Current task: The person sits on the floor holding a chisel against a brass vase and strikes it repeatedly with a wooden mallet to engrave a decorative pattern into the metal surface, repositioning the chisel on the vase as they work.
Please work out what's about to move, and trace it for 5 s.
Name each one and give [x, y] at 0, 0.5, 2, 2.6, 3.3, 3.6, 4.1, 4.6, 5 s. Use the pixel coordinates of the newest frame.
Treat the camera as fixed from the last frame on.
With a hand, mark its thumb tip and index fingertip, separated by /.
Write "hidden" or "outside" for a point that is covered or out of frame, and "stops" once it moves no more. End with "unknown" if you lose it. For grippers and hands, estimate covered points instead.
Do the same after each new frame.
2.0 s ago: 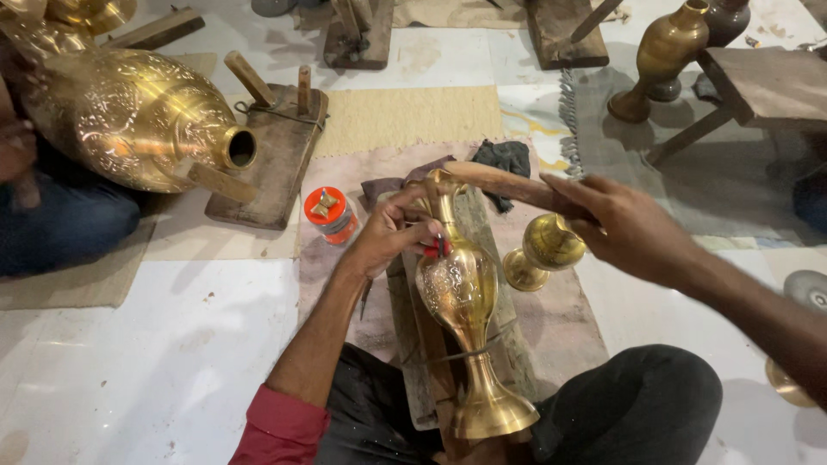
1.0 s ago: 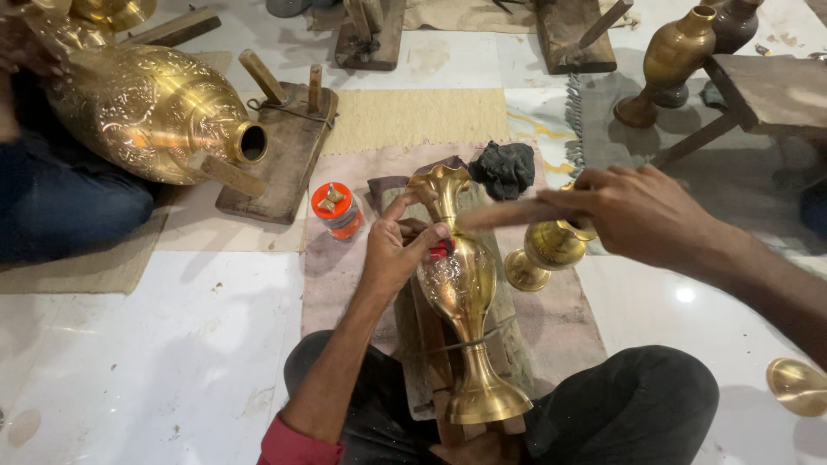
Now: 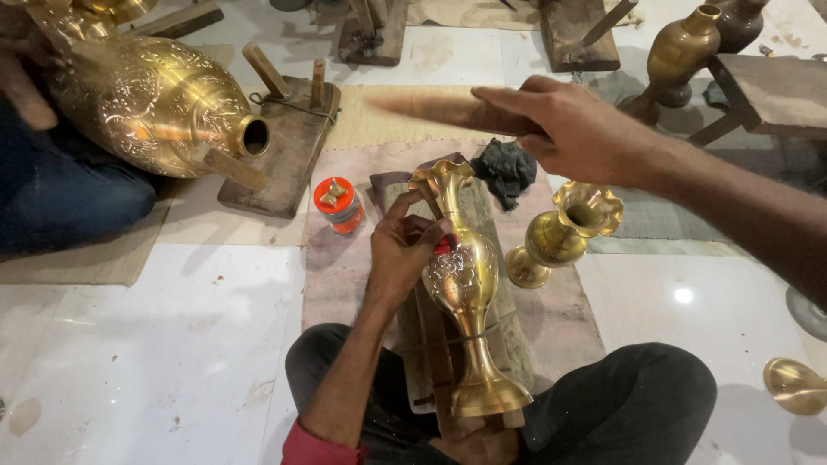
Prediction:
wooden mallet stick: [459, 112] [461, 109] [560, 167] [530, 212] [491, 139] [462, 114] [496, 107] [513, 201] [512, 137]
small metal chisel: [438, 214] [437, 214] [474, 201] [446, 204] [438, 208] [436, 211] [436, 208] [443, 209] [445, 206]
left hand: [447, 224]/[432, 194] [448, 227]/[427, 200] [470, 222]/[484, 192] [454, 213]/[445, 188] [450, 215]/[433, 190] [451, 216]/[431, 194] [450, 213]/[428, 186] [452, 219]/[437, 183] [456, 218]/[433, 180]
right hand: [530, 144]/[480, 101] [552, 135]/[488, 114] [581, 213]/[570, 169] [567, 236]/[540, 199] [563, 131]/[500, 107] [529, 131]/[481, 87] [563, 148]/[529, 91] [570, 212]/[531, 182] [565, 172]/[525, 131]

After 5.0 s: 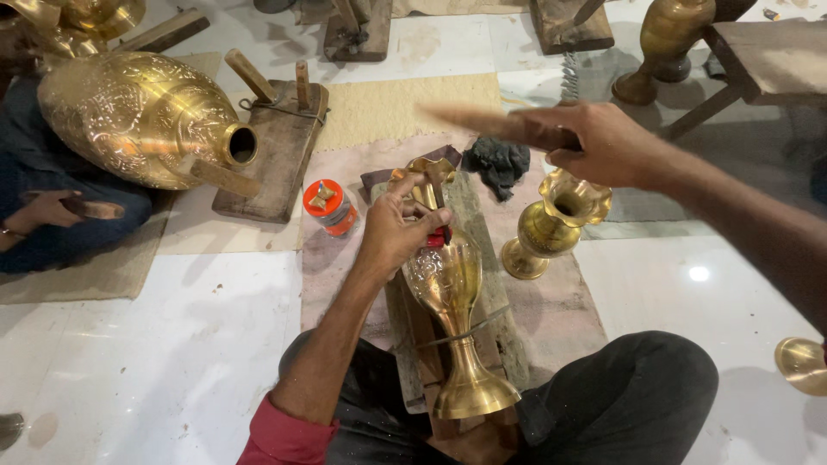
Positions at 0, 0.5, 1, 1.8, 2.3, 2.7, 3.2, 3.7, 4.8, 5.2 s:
wooden mallet stick: [501, 127] [501, 107] [491, 150] [527, 114] [549, 173] [531, 290] [517, 229] [485, 202] [481, 221] [442, 231]
small metal chisel: [438, 201] [443, 201] [445, 204] [444, 203] [420, 200] [475, 244] [407, 273] [413, 277] [420, 280] [418, 272]
left hand: [449, 213]/[424, 176] [452, 215]/[426, 176] [453, 218]/[438, 182] [455, 217]/[436, 175] [436, 211]/[421, 168] [469, 269]/[482, 226] [431, 272]/[410, 256] [436, 276]/[424, 271] [437, 278]/[422, 267] [436, 277]/[415, 260]
right hand: [558, 159]/[514, 120] [547, 151]/[514, 112] [544, 158]/[512, 114] [558, 158]/[525, 111] [576, 230]/[568, 198] [549, 341]/[554, 289] [586, 250]/[546, 221] [538, 220]/[474, 190] [510, 242]/[434, 221] [506, 242]/[442, 216]

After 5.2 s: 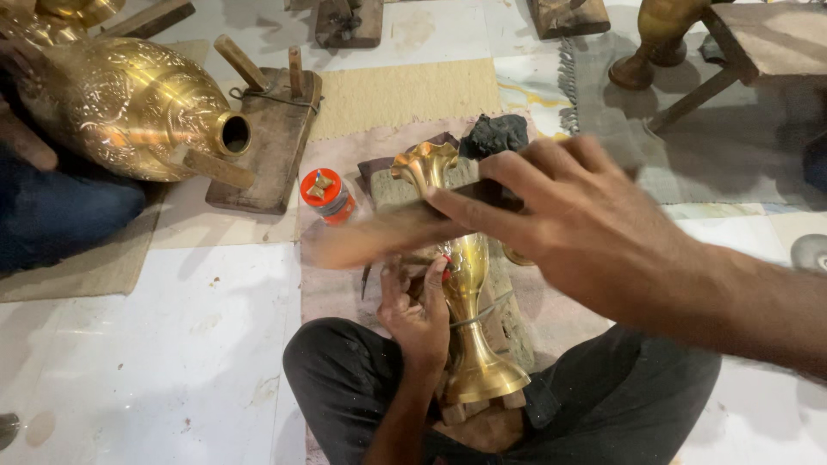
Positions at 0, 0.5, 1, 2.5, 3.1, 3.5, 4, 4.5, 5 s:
wooden mallet stick: [446, 217] [488, 198] [441, 213] [583, 254] [613, 244] [621, 237] [577, 257] [599, 254] [549, 268]
small metal chisel: [419, 261] [421, 259] [421, 255] [480, 237] [492, 236] [496, 236] [499, 237] [498, 238] [473, 205]
left hand: [437, 265]/[415, 248] [439, 262]/[420, 244] [439, 261]/[415, 239] [461, 260]/[487, 219] [479, 258]/[503, 219] [487, 261]/[509, 224] [483, 258]/[511, 223] [476, 257]/[506, 224] [469, 230]/[483, 191]
right hand: [510, 227]/[446, 202] [511, 235]/[457, 202] [527, 232]/[463, 193] [589, 306]/[602, 251] [596, 300]/[606, 245] [595, 301]/[611, 257] [597, 304]/[620, 253] [602, 308]/[628, 260] [567, 312]/[567, 256]

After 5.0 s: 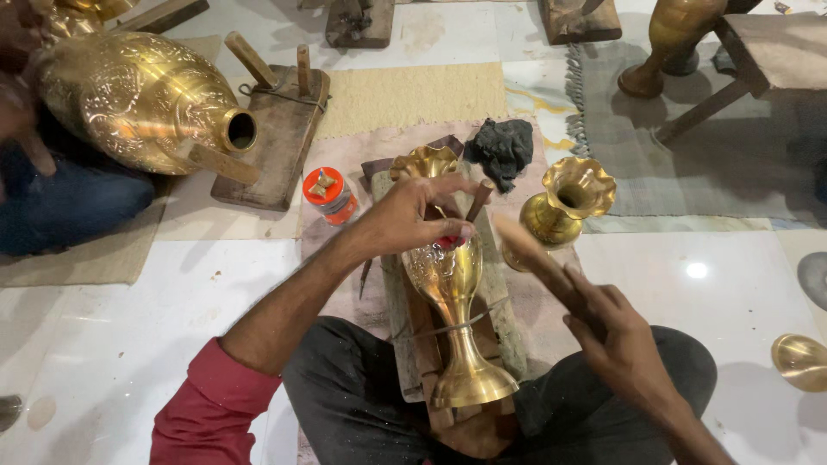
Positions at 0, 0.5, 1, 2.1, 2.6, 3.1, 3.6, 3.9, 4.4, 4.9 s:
wooden mallet stick: [549, 275] [575, 199] [565, 194] [567, 193] [603, 174] [544, 215] [589, 148] [584, 137] [550, 174] [568, 158]
small metal chisel: [474, 209] [471, 207] [472, 207] [476, 205] [477, 208] [459, 197] [462, 200] [465, 197] [467, 194] [470, 191]
left hand: [469, 234]/[485, 196] [468, 234]/[470, 189] [471, 232]/[474, 189] [472, 230]/[487, 185] [469, 232]/[487, 188] [461, 218]/[466, 171] [468, 221]/[462, 169] [468, 220]/[462, 170] [468, 219]/[469, 173] [468, 222]/[472, 173]
right hand: [565, 320]/[568, 264] [602, 250]/[602, 200] [601, 237]/[597, 194] [591, 243]/[596, 192] [592, 234]/[603, 173] [574, 264]/[561, 210] [597, 211]/[593, 149] [599, 207]/[584, 170] [597, 211]/[586, 155] [592, 212]/[592, 150]

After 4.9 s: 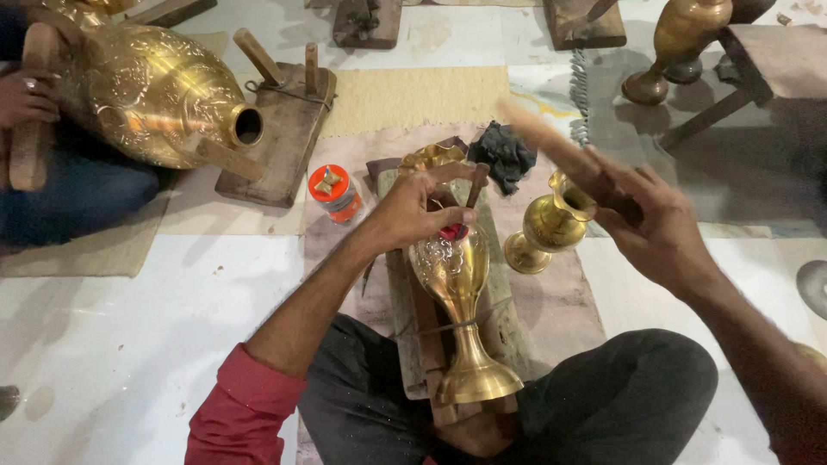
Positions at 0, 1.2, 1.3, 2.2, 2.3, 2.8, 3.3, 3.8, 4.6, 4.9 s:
wooden mallet stick: [572, 161] [545, 199] [537, 221] [548, 115] [533, 139] [549, 119] [554, 117] [530, 143] [535, 193] [528, 195]
small metal chisel: [474, 192] [457, 192] [439, 190] [457, 189] [456, 190] [458, 188] [461, 187] [461, 186] [436, 178] [440, 188]
left hand: [472, 222]/[477, 174] [455, 197]/[459, 157] [452, 200]/[450, 152] [463, 213]/[452, 169] [460, 213]/[451, 177] [464, 209]/[451, 164] [464, 208]/[460, 170] [462, 208]/[466, 173] [443, 195]/[438, 155] [450, 205]/[436, 162]
right hand: [595, 215]/[596, 154] [588, 245]/[567, 197] [582, 251]/[560, 203] [588, 166]/[553, 124] [592, 166]/[558, 125] [591, 162]/[576, 105] [578, 173]/[552, 125] [581, 171]/[563, 125] [580, 220]/[548, 178] [579, 200]/[546, 170]

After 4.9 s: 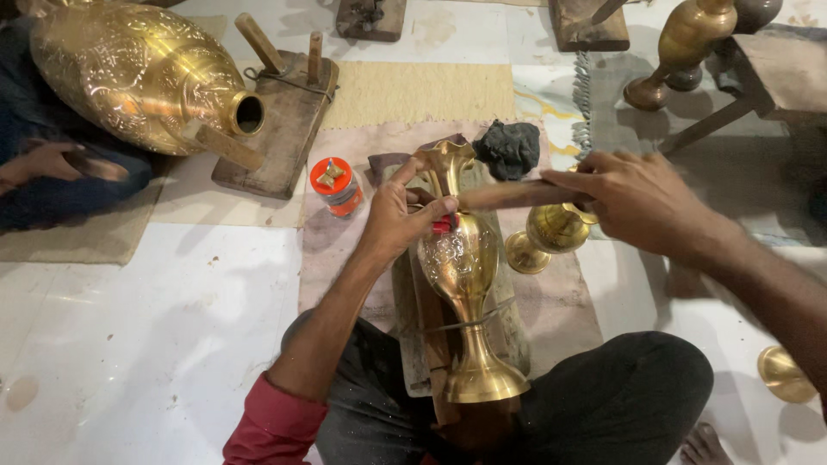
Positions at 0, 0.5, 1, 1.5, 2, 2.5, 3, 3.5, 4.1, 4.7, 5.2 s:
wooden mallet stick: [530, 195] [510, 92] [499, 118] [508, 100] [517, 73] [539, 216] [539, 228] [544, 238] [533, 242] [554, 167] [580, 158]
small metal chisel: [442, 185] [441, 185] [444, 183] [446, 182] [445, 180] [463, 180] [465, 186] [399, 150] [461, 196] [467, 192] [468, 193]
left hand: [452, 202]/[438, 159] [453, 201]/[433, 167] [455, 201]/[442, 165] [455, 198]/[443, 167] [455, 198]/[448, 164] [465, 206]/[466, 164] [466, 211]/[469, 175] [410, 167]/[404, 138] [462, 223]/[469, 186] stops
right hand: [580, 201]/[548, 170] [564, 123]/[514, 85] [559, 126]/[515, 84] [559, 129]/[527, 78] [562, 128]/[512, 89] [575, 259]/[553, 211] [581, 261]/[561, 211] [574, 276]/[567, 233] [566, 282]/[551, 230] [589, 211]/[580, 158] [589, 211]/[584, 163]

